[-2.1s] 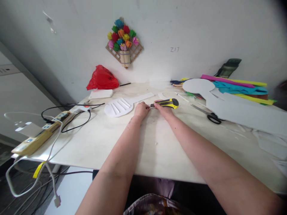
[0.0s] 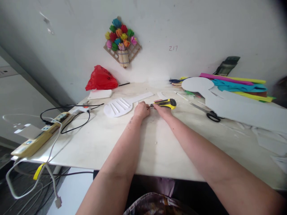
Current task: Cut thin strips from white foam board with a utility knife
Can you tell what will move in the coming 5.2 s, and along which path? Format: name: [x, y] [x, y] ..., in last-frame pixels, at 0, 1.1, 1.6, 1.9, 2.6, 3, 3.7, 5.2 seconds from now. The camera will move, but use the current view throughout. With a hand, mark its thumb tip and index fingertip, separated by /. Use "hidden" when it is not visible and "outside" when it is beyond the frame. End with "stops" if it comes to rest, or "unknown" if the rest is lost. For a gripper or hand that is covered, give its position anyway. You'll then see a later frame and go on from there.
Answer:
yellow and black utility knife: [165, 104] hidden hidden hidden [166, 104] [167, 102] [180, 100] [169, 104]

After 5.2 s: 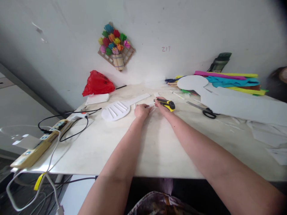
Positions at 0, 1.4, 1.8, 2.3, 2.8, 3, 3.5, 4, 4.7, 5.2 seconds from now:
short white foam strip: hidden [154, 113] [154, 113] [150, 120] [152, 112] stops
left hand: [151, 109]/[148, 108] [148, 114]/[149, 111] [149, 114]/[148, 110] [147, 123]/[147, 122] [147, 112]/[146, 112] [146, 111]/[145, 111] [148, 115]/[148, 110] [144, 117]/[146, 112] [146, 117]/[148, 113] [146, 115]/[147, 113]

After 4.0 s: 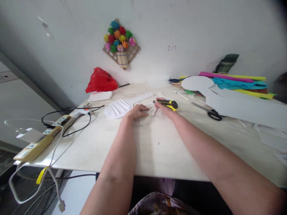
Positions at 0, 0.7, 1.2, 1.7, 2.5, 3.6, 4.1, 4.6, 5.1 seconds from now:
yellow and black utility knife: [166, 104] [166, 104] [167, 103] [173, 101] [184, 96] [173, 103] [166, 105] stops
long thin white foam strip: [150, 105] [150, 105] [150, 105] [153, 105] [168, 101] [154, 103] stops
left hand: [147, 115]/[149, 111] [149, 116]/[151, 112] [149, 113]/[150, 112] [146, 107]/[145, 108] [165, 109]/[164, 104] [147, 111]/[149, 108] [155, 114]/[151, 109] [150, 113]/[151, 109] [147, 110]/[145, 109]
right hand: [155, 101]/[155, 98] [155, 101]/[155, 97] [155, 100]/[156, 98] [165, 95]/[164, 96] [178, 87]/[177, 87] [166, 96]/[168, 93] [157, 100]/[159, 97] [155, 100]/[155, 98] [154, 100]/[155, 98]

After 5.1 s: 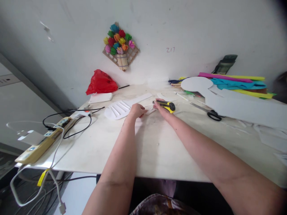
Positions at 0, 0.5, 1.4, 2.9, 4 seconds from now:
long thin white foam strip: [149, 106] [149, 106] [149, 106] [147, 98] [149, 105]
left hand: [147, 111]/[145, 111] [146, 116]/[148, 112] [147, 111]/[147, 112] [143, 106]/[142, 107] [149, 107]/[147, 108]

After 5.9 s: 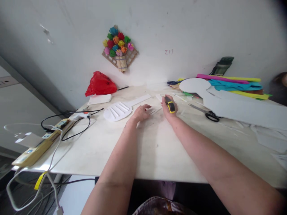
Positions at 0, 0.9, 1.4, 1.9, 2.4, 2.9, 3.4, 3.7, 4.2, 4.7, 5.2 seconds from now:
left hand: [148, 116]/[151, 108] [148, 116]/[150, 114] [143, 113]/[145, 111] [146, 111]/[147, 109] [151, 113]/[150, 112] stops

